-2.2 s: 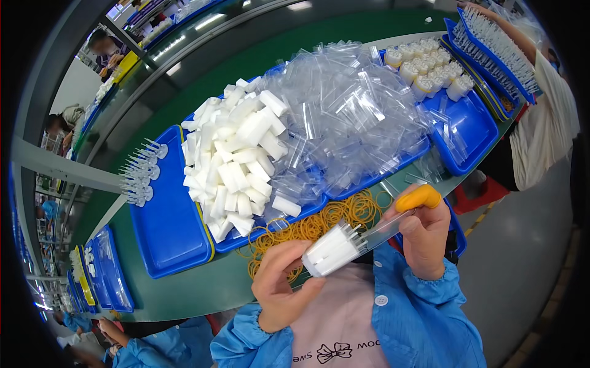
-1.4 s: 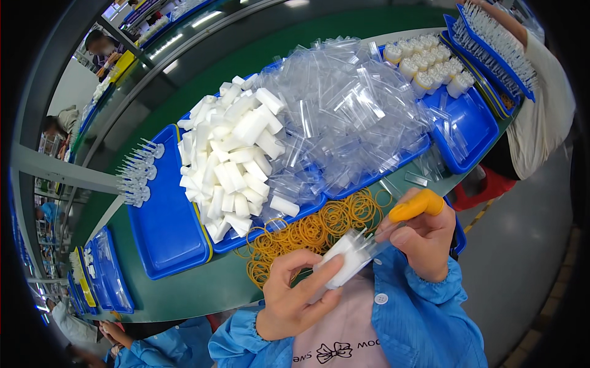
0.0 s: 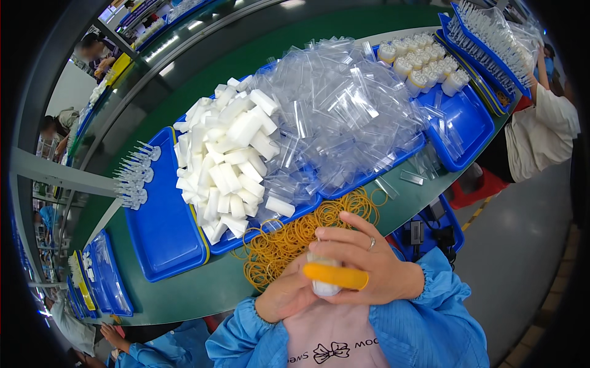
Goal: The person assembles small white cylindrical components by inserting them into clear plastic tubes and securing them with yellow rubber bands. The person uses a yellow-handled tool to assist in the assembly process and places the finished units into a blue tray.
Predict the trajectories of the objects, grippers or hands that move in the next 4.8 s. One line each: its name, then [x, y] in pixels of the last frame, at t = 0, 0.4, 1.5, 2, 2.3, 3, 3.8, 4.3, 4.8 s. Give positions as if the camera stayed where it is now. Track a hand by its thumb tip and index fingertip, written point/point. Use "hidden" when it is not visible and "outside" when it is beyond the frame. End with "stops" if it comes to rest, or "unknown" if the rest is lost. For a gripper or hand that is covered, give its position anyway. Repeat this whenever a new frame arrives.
white foam cylinder assembly: [325, 279] [301, 273] [279, 267] [290, 281] [287, 257] [311, 285] [262, 304] [302, 276] [233, 260]
yellow rubber band: hidden hidden [379, 204] [351, 252] [305, 246] [324, 260] [308, 301] [262, 277] [229, 257]
left hand: [311, 263]/[336, 249] [286, 277]/[321, 246] [295, 283]/[300, 234] [319, 302]/[304, 279] [315, 262]/[292, 224] [333, 297]/[318, 240] [296, 304]/[270, 299] [317, 272]/[284, 230] [192, 254]/[221, 222]
right hand: [328, 288]/[307, 265] [359, 272]/[346, 246] [384, 201]/[390, 194] [378, 229]/[356, 226] [319, 259]/[321, 244] [337, 244]/[328, 237] [354, 304]/[333, 305] [303, 281]/[293, 257] [343, 258]/[343, 253]

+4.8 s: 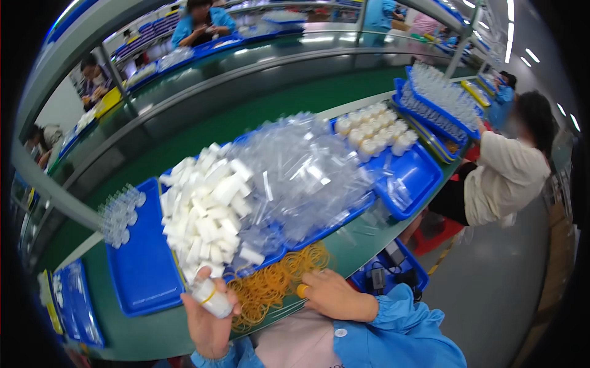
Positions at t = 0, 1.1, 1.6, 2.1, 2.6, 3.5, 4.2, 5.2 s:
white foam cylinder assembly: [212, 298] [228, 308] [235, 302] [237, 301] [266, 300] [276, 291] stops
yellow rubber band: [209, 295] [229, 310] [235, 303] [236, 299] [263, 294] [273, 286] stops
thin metal rod: [281, 311] [326, 271] [300, 277] [301, 295] hidden hidden hidden hidden
left hand: [177, 289]/[202, 266] [194, 291]/[236, 282] [206, 285]/[241, 273] [206, 284]/[243, 272] [238, 286]/[273, 279] [257, 283]/[276, 264] [271, 293]/[275, 268] [258, 291]/[281, 276]
right hand: [309, 301]/[308, 296] [317, 284]/[317, 279] [312, 278]/[312, 269] [323, 291]/[328, 286] [278, 320]/[263, 273] [292, 309]/[273, 267] [289, 309]/[271, 275] [284, 307]/[271, 271]

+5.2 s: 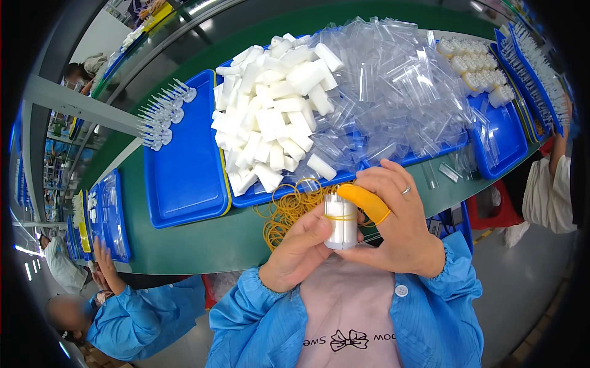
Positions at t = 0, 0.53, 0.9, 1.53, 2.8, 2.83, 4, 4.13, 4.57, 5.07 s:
white foam cylinder assembly: [340, 222] [340, 225] [338, 224] [360, 253] [399, 234] [399, 234] [506, 107] [499, 96] [489, 99] [494, 100]
yellow rubber band: [340, 218] [340, 220] [336, 222] hidden [399, 242] [398, 243] hidden hidden hidden hidden
left hand: [325, 217]/[352, 201] [322, 220]/[348, 196] [340, 232]/[344, 191] [348, 255]/[370, 228] [363, 242]/[365, 230] [363, 242]/[365, 231] [360, 236]/[360, 227] [347, 231]/[347, 221] [334, 222]/[336, 215] [332, 215]/[334, 210]
right hand: [347, 244]/[348, 194] [351, 247]/[348, 192] [350, 244]/[346, 205] [369, 279]/[358, 220] [402, 259]/[410, 219] [402, 259]/[410, 219] [512, 116]/[522, 103] [504, 104]/[514, 91] [494, 106]/[499, 90] [504, 104]/[510, 87]

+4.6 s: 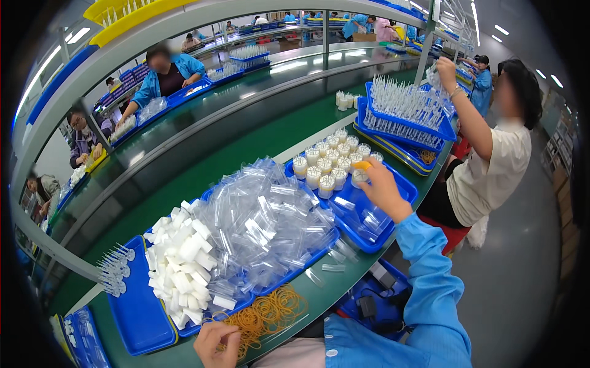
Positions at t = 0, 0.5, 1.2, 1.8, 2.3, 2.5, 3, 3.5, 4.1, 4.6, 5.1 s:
pair of banded white cylinders: [351, 101] [351, 101] [351, 101] [351, 101] [351, 101] [351, 101] [351, 101] [295, 114] [397, 161] [387, 164] [387, 168]
pair of banded white cylinders: [341, 101] [341, 101] [341, 101] [341, 101] [341, 101] [341, 101] [341, 101] [341, 101] [341, 101] [283, 134] [274, 121]
left hand: [237, 334]/[234, 330] [234, 331]/[232, 327] [235, 331]/[234, 328] [236, 334]/[236, 330] [241, 325]/[242, 321] [243, 323]/[243, 320] [196, 331]/[215, 330] [183, 333]/[192, 329] [230, 232]/[237, 206] [296, 123]/[273, 113] [276, 112]/[272, 107]
right hand: [361, 185]/[360, 167] [362, 181]/[362, 163] outside [336, 254]/[308, 231] [338, 241]/[317, 211] [345, 199]/[329, 164] [335, 109]/[326, 92] [313, 124]/[310, 113] [405, 173]/[393, 156] [393, 189]/[390, 158] [379, 193]/[394, 158]

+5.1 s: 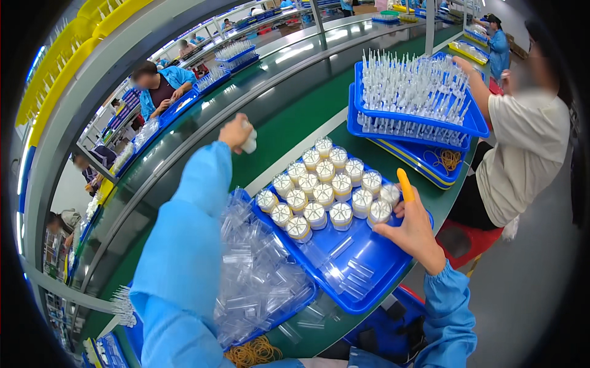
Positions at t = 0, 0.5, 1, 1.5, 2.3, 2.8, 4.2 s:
pair of banded white cylinders: [248, 138] [380, 219] [366, 229] [377, 233] stops
bunch of clear plastic sleeves: [348, 273] [348, 273] [348, 273] [348, 273] [340, 259] [330, 268] [313, 321]
left hand: [250, 126]/[246, 119] [382, 239]/[385, 214] [367, 238]/[367, 209] [333, 235]/[341, 217] [224, 256]/[230, 250] [199, 278]/[203, 275] [245, 317]/[246, 313]
right hand: [378, 230]/[401, 176] [397, 248]/[420, 194] [394, 252]/[398, 229] [347, 252]/[347, 252] [334, 268]/[339, 246] [325, 278]/[324, 257] [309, 314]/[316, 298]

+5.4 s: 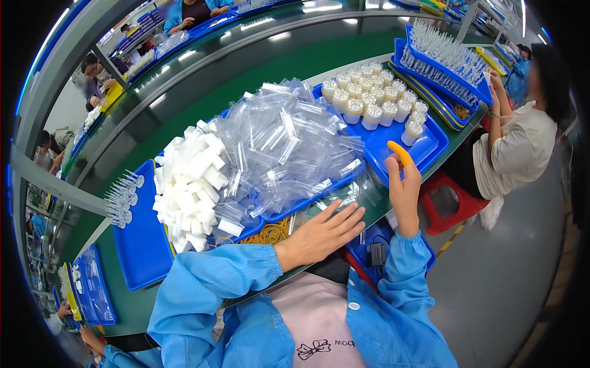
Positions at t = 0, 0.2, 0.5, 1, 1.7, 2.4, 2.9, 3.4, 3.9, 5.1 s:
bunch of clear plastic sleeves: [355, 191] [355, 191] [343, 192] [322, 211] [301, 214] stops
white pronged plastic base: hidden hidden hidden hidden hidden [113, 223] [112, 212] [161, 284] [191, 274] [186, 264]
white foam piece: hidden hidden hidden hidden hidden [233, 224] [225, 216] [255, 239] [251, 239] [228, 268]
white foam piece: [230, 227] [230, 227] [230, 227] [230, 227] [230, 227] [230, 227] [230, 227] [230, 227] [230, 227] [228, 213]
left hand: [343, 239]/[362, 223] [344, 238]/[363, 219] [344, 230]/[354, 216] [323, 248]/[325, 241] [244, 285]/[250, 274] [146, 258]/[141, 251] [129, 216]/[123, 211] [186, 298]/[181, 297] [220, 295]/[216, 283] [219, 287]/[214, 280]
right hand: [390, 159]/[391, 147] [375, 164]/[374, 153] [354, 190]/[358, 174] [344, 201]/[340, 189] [322, 237]/[329, 227] [241, 237]/[235, 221] [244, 236]/[234, 223] [261, 229]/[253, 211] [254, 227]/[250, 214] [223, 205]/[226, 187]

